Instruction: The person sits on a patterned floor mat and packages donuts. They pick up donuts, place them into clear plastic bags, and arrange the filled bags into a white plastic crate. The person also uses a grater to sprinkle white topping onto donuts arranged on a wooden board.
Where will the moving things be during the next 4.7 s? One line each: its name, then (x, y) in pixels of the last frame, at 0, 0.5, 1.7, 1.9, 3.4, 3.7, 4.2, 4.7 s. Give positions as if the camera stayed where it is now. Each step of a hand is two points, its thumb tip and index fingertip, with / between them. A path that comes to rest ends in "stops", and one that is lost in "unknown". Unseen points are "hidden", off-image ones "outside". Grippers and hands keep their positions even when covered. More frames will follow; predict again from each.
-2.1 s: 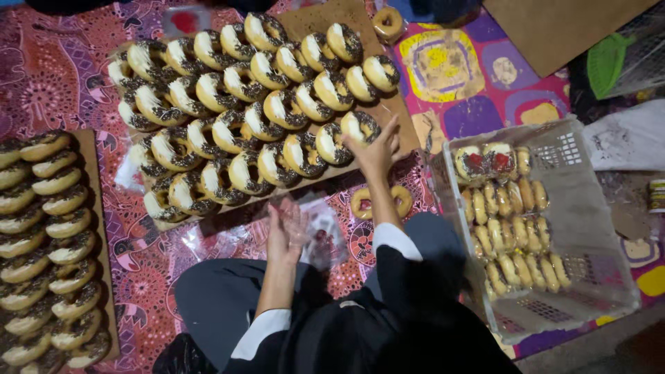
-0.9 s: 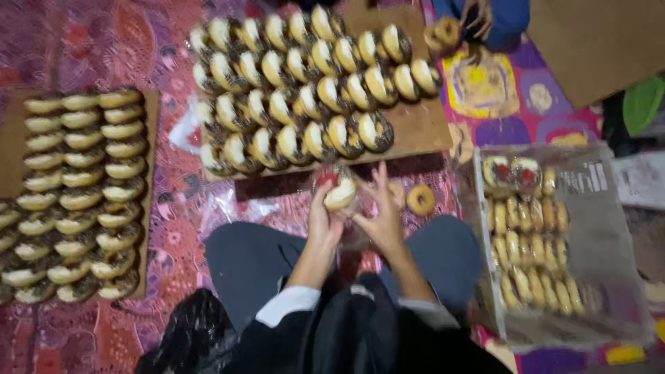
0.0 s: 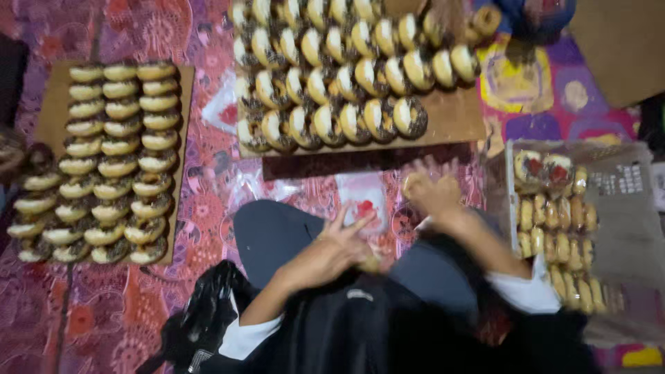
donut with white and chocolate topping: (367, 260) (306, 205) (454, 168) stops
donut with white and chocolate topping: (409, 117) (409, 117) (409, 117) (409, 117) (367, 184) (363, 184) (389, 237) (351, 269)
clear plastic bag with red logo: (367, 260) (307, 209) (454, 168) stops
clear plastic bag with red logo: hidden hidden (355, 174) (375, 174) (372, 176) (368, 182) (394, 237) (358, 270)
left hand: (360, 242)/(370, 235) (279, 206)/(282, 205) (353, 201)/(332, 179) (335, 191)/(340, 191) (355, 174)/(363, 170) (350, 178)/(359, 173) (368, 220)/(371, 218) (299, 217)/(338, 214)
right hand: (399, 228)/(390, 180) (320, 189)/(314, 192) (360, 195)/(362, 198) (378, 204)/(384, 175) (371, 198)/(426, 155) (378, 187)/(394, 166) (392, 210)/(394, 199) (353, 265)/(346, 238)

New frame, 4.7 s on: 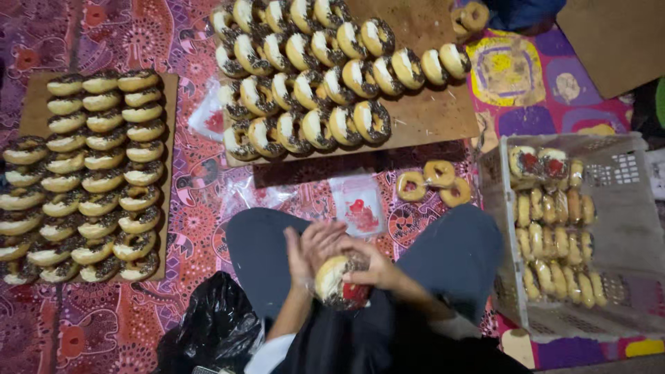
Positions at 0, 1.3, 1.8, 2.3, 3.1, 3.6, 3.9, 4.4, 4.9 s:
donut with white and chocolate topping: (341, 282) (280, 234) (410, 155) stops
donut with white and chocolate topping: (371, 122) (371, 122) (371, 122) (371, 122) (402, 132) (371, 188) (355, 187) (372, 221) (363, 260)
clear plastic bag with red logo: (344, 284) (280, 232) (410, 155) stops
clear plastic bag with red logo: hidden hidden (363, 200) (340, 190) (326, 185) (361, 179) (352, 183) (368, 216) (363, 265)
left hand: (289, 230)/(329, 224) (278, 259)/(271, 251) (352, 228)/(341, 192) (342, 201)/(316, 192) (299, 189)/(318, 181) (338, 176)/(341, 170) (343, 177)/(352, 173) (357, 194)/(365, 191) (375, 248)/(380, 245)
right hand: (347, 275)/(339, 249) (305, 238)/(306, 222) (357, 201)/(354, 191) (354, 199)/(351, 207) (384, 151)/(439, 136) (363, 212)/(425, 166) (362, 210)/(387, 169) (384, 200)/(375, 187) (381, 252)/(380, 236)

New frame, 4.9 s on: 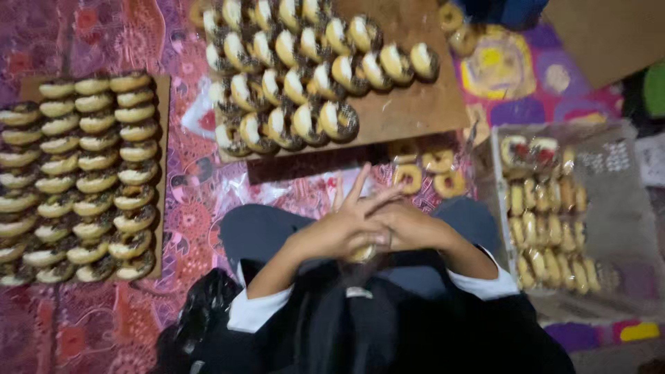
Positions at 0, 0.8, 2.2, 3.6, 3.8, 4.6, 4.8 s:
donut with white and chocolate topping: (361, 250) (230, 221) (435, 180) stops
donut with white and chocolate topping: (339, 121) (339, 121) (339, 121) (339, 121) (390, 118) (351, 197) (344, 186)
clear plastic bag with red logo: (361, 252) (223, 222) (435, 180) stops
clear plastic bag with red logo: hidden hidden (351, 208) (277, 189) (308, 170) (337, 188) (336, 181)
left hand: (372, 243)/(376, 239) (240, 250)/(239, 253) (343, 227)/(330, 203) (262, 189)/(279, 178) (291, 170)/(308, 162) (342, 177)/(337, 171) (336, 175)/(339, 171)
right hand: (377, 249)/(376, 233) (264, 225)/(264, 224) (357, 210)/(354, 198) (364, 152)/(414, 127) (369, 138)/(424, 125) (345, 208)/(387, 148) (351, 205)/(372, 160)

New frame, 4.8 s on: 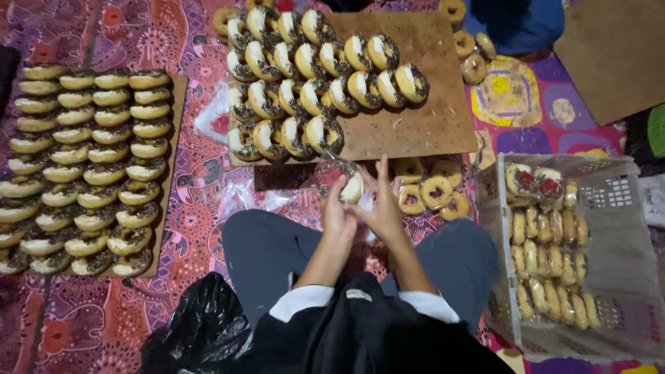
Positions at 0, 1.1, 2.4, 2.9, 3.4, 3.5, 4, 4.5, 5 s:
donut with white and chocolate topping: (348, 188) (370, 271) (437, 191) (443, 195) stops
donut with white and chocolate topping: (324, 135) (324, 135) (324, 135) (324, 135) (330, 147) (346, 149) (380, 162) (361, 200) (376, 229)
clear plastic bag with red logo: (341, 183) (370, 271) (437, 192) (443, 195) stops
clear plastic bag with red logo: hidden hidden hidden (351, 212) (282, 208) (280, 212) (315, 190) (351, 194) (374, 224)
left hand: (341, 183)/(344, 180) (375, 260)/(388, 251) (354, 240)/(343, 206) (346, 220)/(323, 192) (263, 212)/(275, 204) (262, 213)/(274, 206) (294, 190)/(315, 179) (341, 188)/(343, 183) (348, 198)/(351, 193)
right hand: (354, 211)/(376, 168) (382, 267)/(371, 247) (407, 189)/(412, 181) (355, 223)/(354, 212) (325, 159)/(367, 130) (342, 169)/(371, 127) (366, 181)/(427, 152) (360, 219)/(407, 170) (382, 197)/(380, 190)

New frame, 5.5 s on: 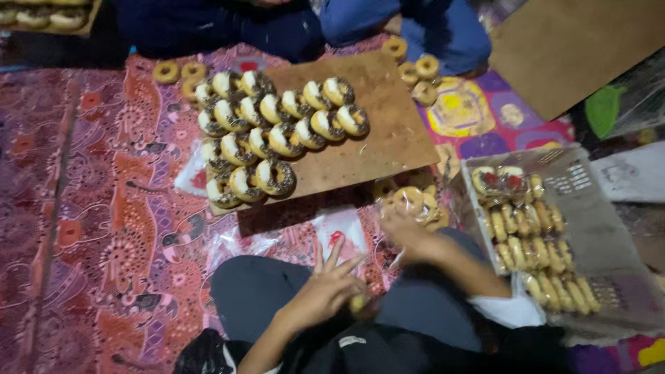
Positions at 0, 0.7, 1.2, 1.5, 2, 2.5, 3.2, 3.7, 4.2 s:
donut with white and chocolate topping: (359, 302) (280, 249) (238, 269) (249, 292) (401, 197) (393, 187) stops
donut with white and chocolate topping: (274, 177) (274, 177) (274, 177) (274, 177) (274, 177) (274, 177) (289, 164) (307, 172) (314, 166)
clear plastic bag with red logo: (359, 302) (280, 248) (233, 269) (247, 292) (400, 196) (393, 187) stops
clear plastic bag with red logo: hidden hidden hidden hidden hidden (340, 244) (244, 236) (269, 228) (256, 231)
left hand: (353, 279)/(355, 276) (229, 281)/(222, 275) (233, 298)/(230, 299) (244, 311)/(242, 311) (328, 250)/(317, 225) (333, 248)/(319, 214) (232, 237)/(244, 227) (248, 233)/(264, 222) (240, 239)/(251, 227)
right hand: (386, 271)/(371, 237) (288, 245)/(287, 243) (265, 266)/(262, 266) (273, 283)/(279, 284) (402, 198)/(405, 189) (331, 231)/(337, 228) (292, 186)/(315, 140) (303, 192)/(351, 178) (297, 207)/(329, 185)

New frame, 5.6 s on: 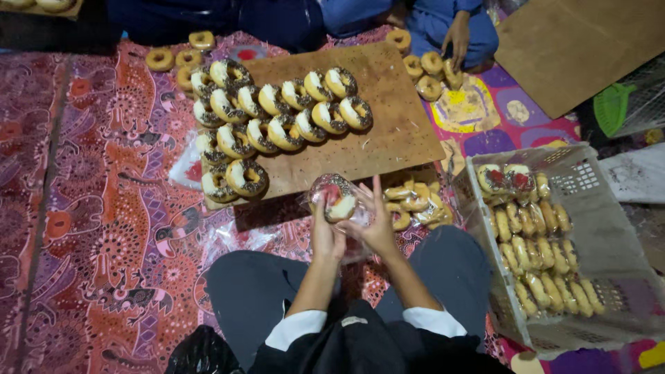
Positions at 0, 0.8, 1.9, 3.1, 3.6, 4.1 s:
donut with white and chocolate topping: (337, 201) (366, 292) (252, 290) (420, 199) stops
clear plastic bag with red logo: (332, 197) (372, 284) (252, 290) (420, 199) stops
clear plastic bag with red logo: hidden hidden hidden (349, 210) (336, 231) (316, 239)
left hand: (318, 197)/(330, 190) (357, 269)/(363, 264) (245, 312)/(241, 311) (338, 212)/(334, 201) (314, 227)/(315, 221) (306, 233)/(316, 229)
right hand: (344, 225)/(384, 176) (385, 237)/(391, 226) (276, 284)/(279, 283) (368, 202)/(353, 196) (340, 217)/(337, 216) (313, 238)/(317, 219)

